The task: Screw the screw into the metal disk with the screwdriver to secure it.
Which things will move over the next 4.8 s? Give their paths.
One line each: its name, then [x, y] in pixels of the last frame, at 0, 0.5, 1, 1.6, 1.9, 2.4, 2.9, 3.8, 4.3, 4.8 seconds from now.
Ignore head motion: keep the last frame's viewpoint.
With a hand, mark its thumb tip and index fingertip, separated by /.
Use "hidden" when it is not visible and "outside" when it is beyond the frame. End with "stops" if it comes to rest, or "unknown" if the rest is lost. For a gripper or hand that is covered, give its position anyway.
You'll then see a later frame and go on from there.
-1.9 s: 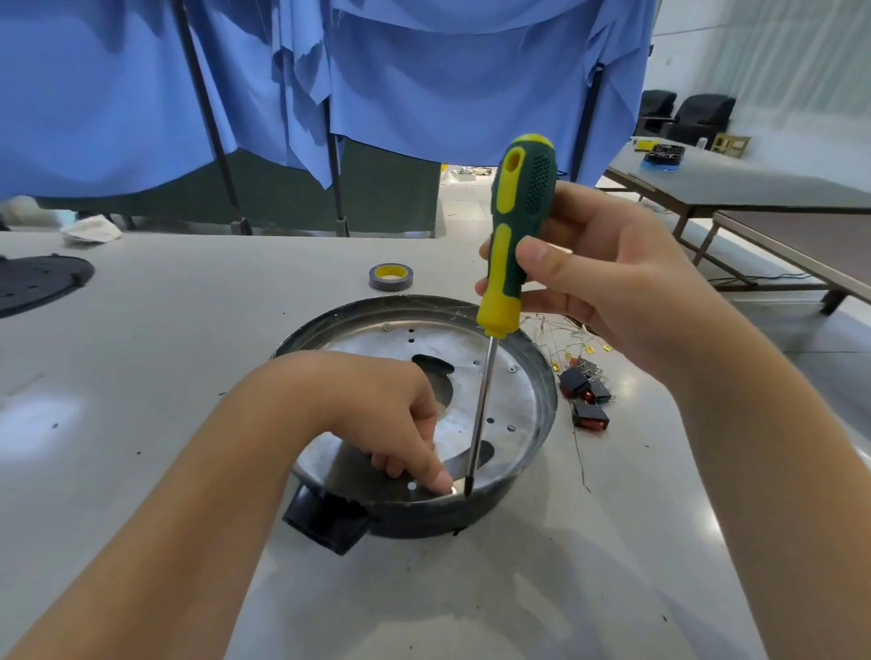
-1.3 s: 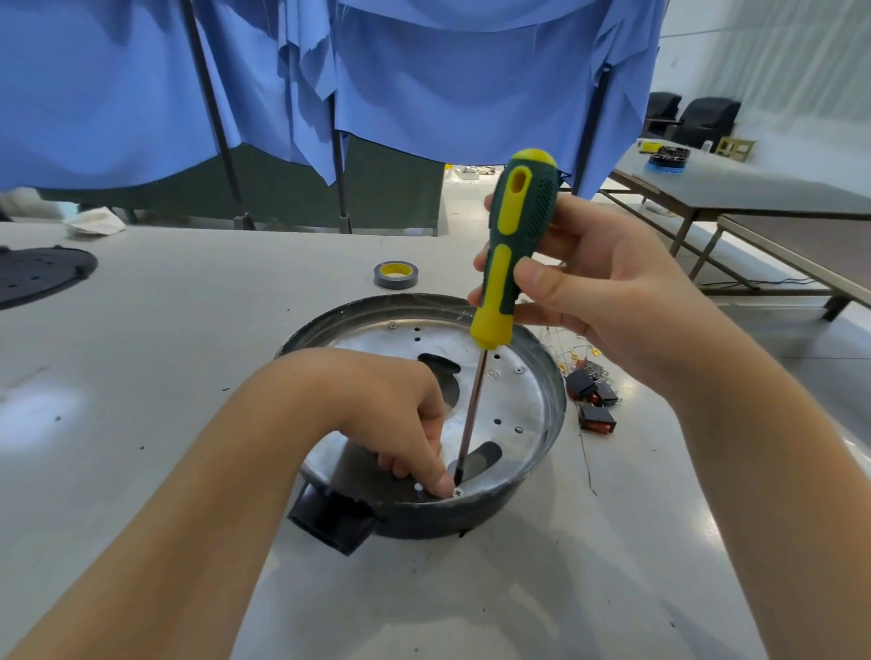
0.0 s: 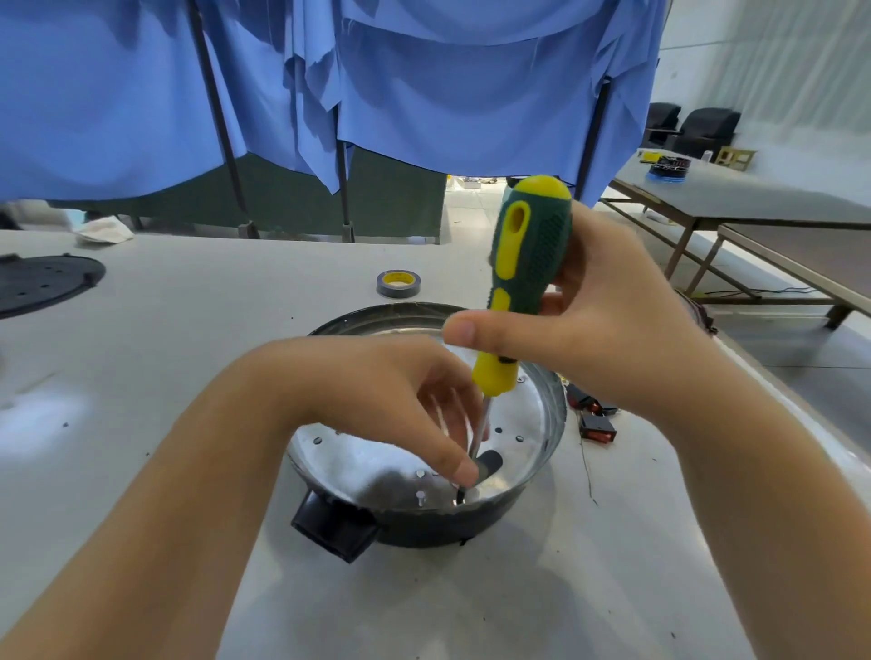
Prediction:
left hand: [483, 479]/[500, 441] [511, 436]/[508, 417] [502, 434]/[533, 390] [520, 365]/[520, 319] [483, 350]/[517, 306] [536, 353]/[529, 296] [548, 366]/[525, 291] [512, 335]/[529, 275] [509, 340]/[518, 271] [497, 340]/[513, 274]
right hand: [447, 332]/[480, 258] [476, 242]/[470, 219] [500, 303]/[496, 211] [465, 249]/[523, 237] [536, 229]/[486, 159] [510, 216]/[531, 152] [467, 266]/[520, 197] [514, 244]/[505, 137] [513, 229]/[481, 157] [524, 224]/[499, 184]

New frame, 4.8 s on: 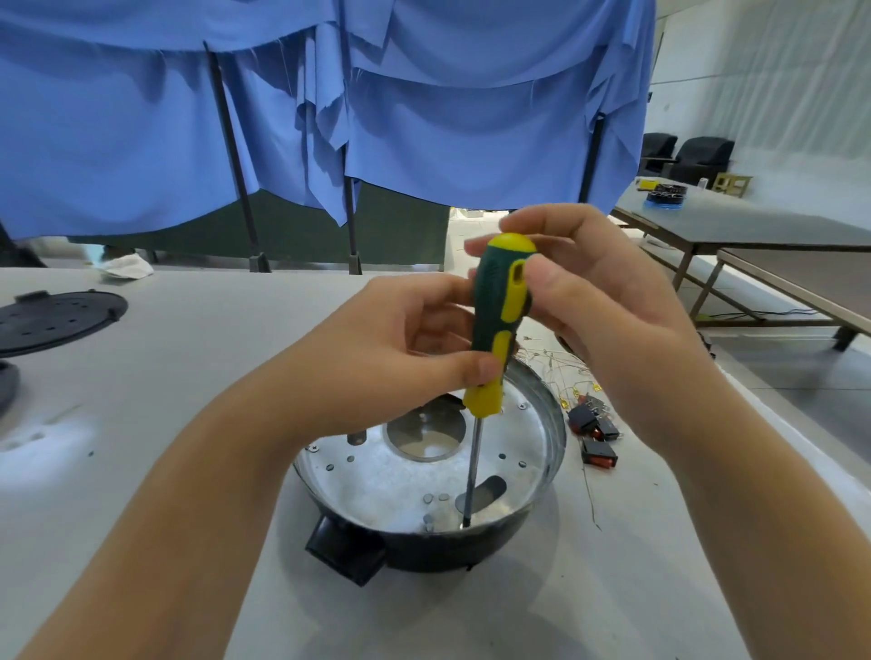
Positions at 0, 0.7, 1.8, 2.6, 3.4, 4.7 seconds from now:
left hand: [497, 371]/[510, 310] [505, 380]/[519, 332] [519, 395]/[526, 335] [547, 410]/[522, 332] [533, 379]/[510, 322] [452, 547]/[437, 533]
right hand: [516, 271]/[493, 236] [524, 279]/[488, 217] [481, 300]/[497, 236] [476, 320]/[499, 244] [469, 288]/[501, 235] [493, 304]/[476, 245]

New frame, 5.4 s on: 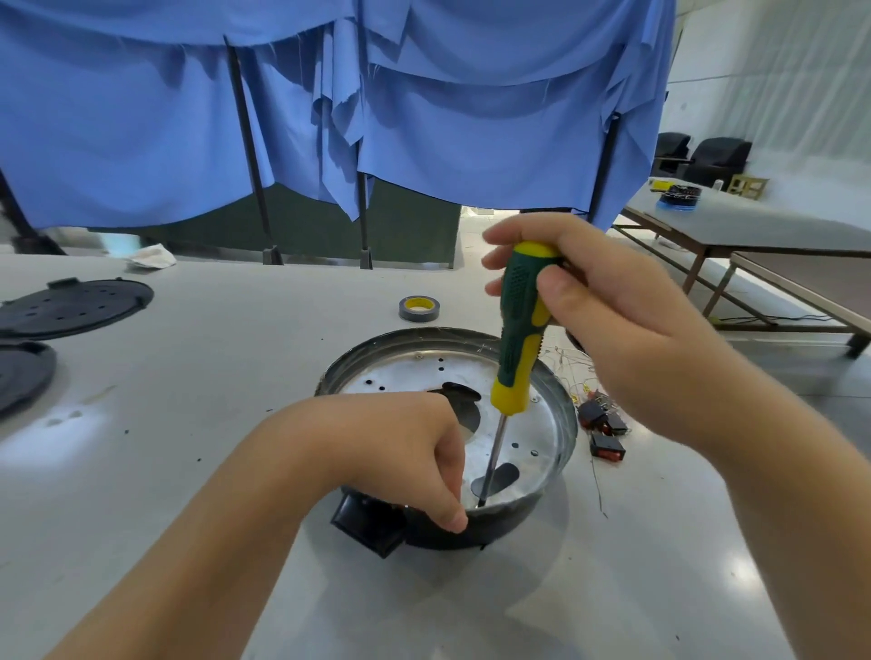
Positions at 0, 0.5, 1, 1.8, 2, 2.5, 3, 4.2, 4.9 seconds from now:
green and yellow screwdriver: [512, 386] [537, 436] [523, 420] [515, 384] [506, 397] [541, 389] [611, 349] [719, 524] [719, 524]
left hand: [472, 515]/[451, 510] [491, 512]/[451, 526] [485, 504]/[448, 521] [489, 503]/[452, 523] [487, 506]/[451, 522] [487, 502]/[449, 525] [485, 501]/[449, 523] [478, 492]/[436, 516] [421, 446]/[385, 483]
right hand: [537, 269]/[480, 242] [442, 284]/[500, 264] [479, 258]/[498, 290] [478, 273]/[471, 271] [441, 246]/[490, 268] [492, 245]/[558, 283] [616, 213]/[629, 225] [580, 416]/[597, 361] [525, 412]/[541, 355]

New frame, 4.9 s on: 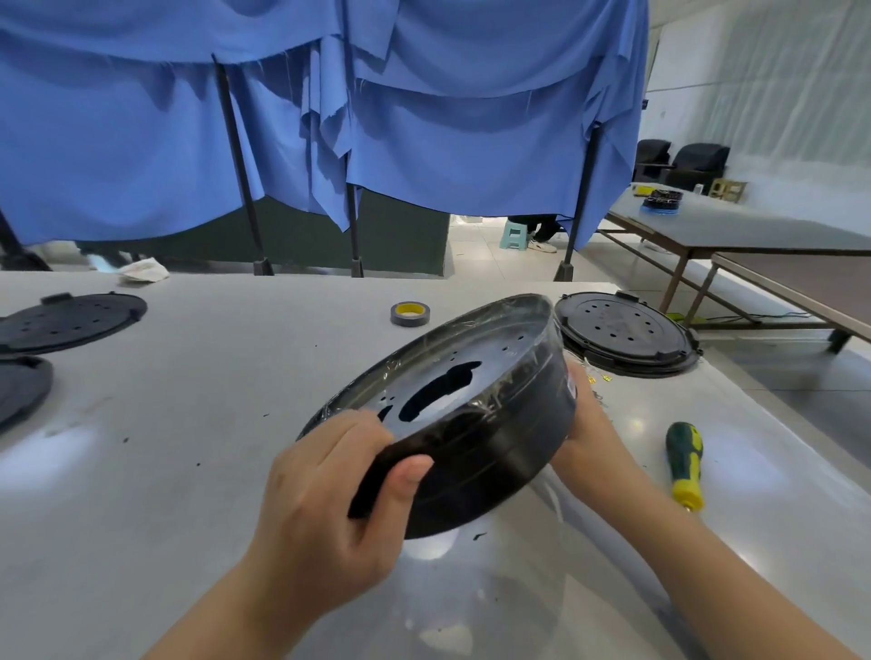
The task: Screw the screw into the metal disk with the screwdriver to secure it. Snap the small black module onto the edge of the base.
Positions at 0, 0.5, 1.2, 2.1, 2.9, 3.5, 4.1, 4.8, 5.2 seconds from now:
round black base with metal disk: [442, 415] [405, 375] [429, 382] [444, 339] [456, 416] [451, 421] [446, 418] [432, 429] [428, 439]
left hand: [412, 433]/[379, 472] [288, 353]/[308, 406] [285, 341]/[324, 372] [430, 439]/[372, 377] [352, 414]/[376, 433] [342, 387]/[344, 375] [477, 481]/[470, 460] [462, 489]/[452, 477] [458, 483]/[447, 477]
right hand: [513, 407]/[526, 353] [506, 406]/[517, 367] [532, 388]/[543, 377] [530, 395]/[547, 393] [566, 368]/[528, 395] [545, 385]/[506, 406] [524, 380]/[505, 402] [526, 384]/[558, 441] [539, 391]/[550, 429]

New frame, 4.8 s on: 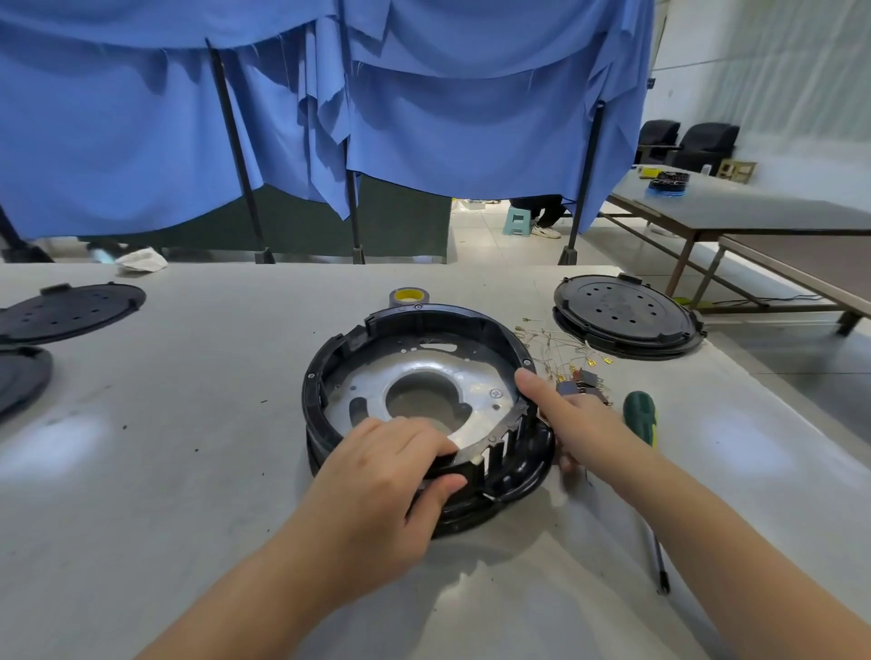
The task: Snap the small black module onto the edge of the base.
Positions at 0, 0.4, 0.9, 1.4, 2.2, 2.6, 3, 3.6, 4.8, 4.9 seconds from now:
round black base with metal disk: [427, 412] [423, 421] [423, 415] [422, 413] [415, 416] [402, 412] [387, 401] stops
small black switch module: [568, 389] [567, 391] [566, 392] [559, 408] [550, 382] [517, 403] [495, 418] [464, 431] [456, 429] [456, 429]
left hand: [456, 471]/[447, 460] [452, 465]/[442, 459] [460, 452]/[445, 451] [488, 455]/[449, 457] [474, 461]/[433, 466] [455, 451]/[420, 455] [457, 431]/[420, 438] [446, 447]/[426, 439] [448, 440]/[436, 434] [449, 441]/[436, 435]
right hand: [522, 366]/[555, 423] [536, 373]/[549, 412] [569, 402]/[573, 381] [541, 406]/[537, 373] [548, 364]/[530, 373] [526, 420]/[501, 392] [491, 428]/[487, 410] [462, 452]/[463, 422] [456, 444]/[460, 430] [457, 445]/[461, 431]

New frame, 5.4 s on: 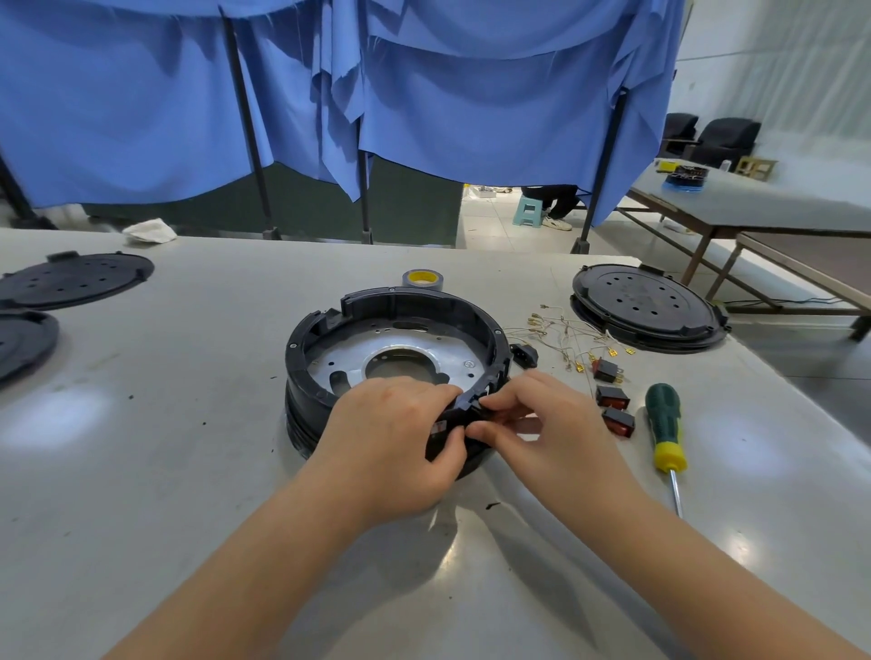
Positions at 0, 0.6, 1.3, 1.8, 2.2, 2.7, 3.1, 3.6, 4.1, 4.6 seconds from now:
round black base with metal disk: [399, 382] [406, 388] [409, 393] stops
small black switch module: [611, 397] [611, 397] [611, 397] [611, 397] [611, 397] [607, 402] [600, 401] [547, 380] [522, 386] [506, 408]
left hand: [465, 427]/[454, 421] [468, 426]/[483, 394] [481, 417]/[484, 403] [479, 416]/[482, 406] [481, 414]/[482, 405] [481, 418]/[471, 416] [481, 417]/[471, 417] [479, 422]/[474, 415] [481, 423]/[477, 411] [497, 421]/[488, 396]
right hand: [471, 426]/[482, 411] [464, 445]/[480, 354] [475, 437]/[465, 398] [473, 445]/[468, 397] [473, 447]/[468, 381] [595, 401]/[607, 396] [597, 391]/[587, 391] [558, 369]/[538, 361] [526, 405]/[515, 363] [512, 428]/[504, 397]

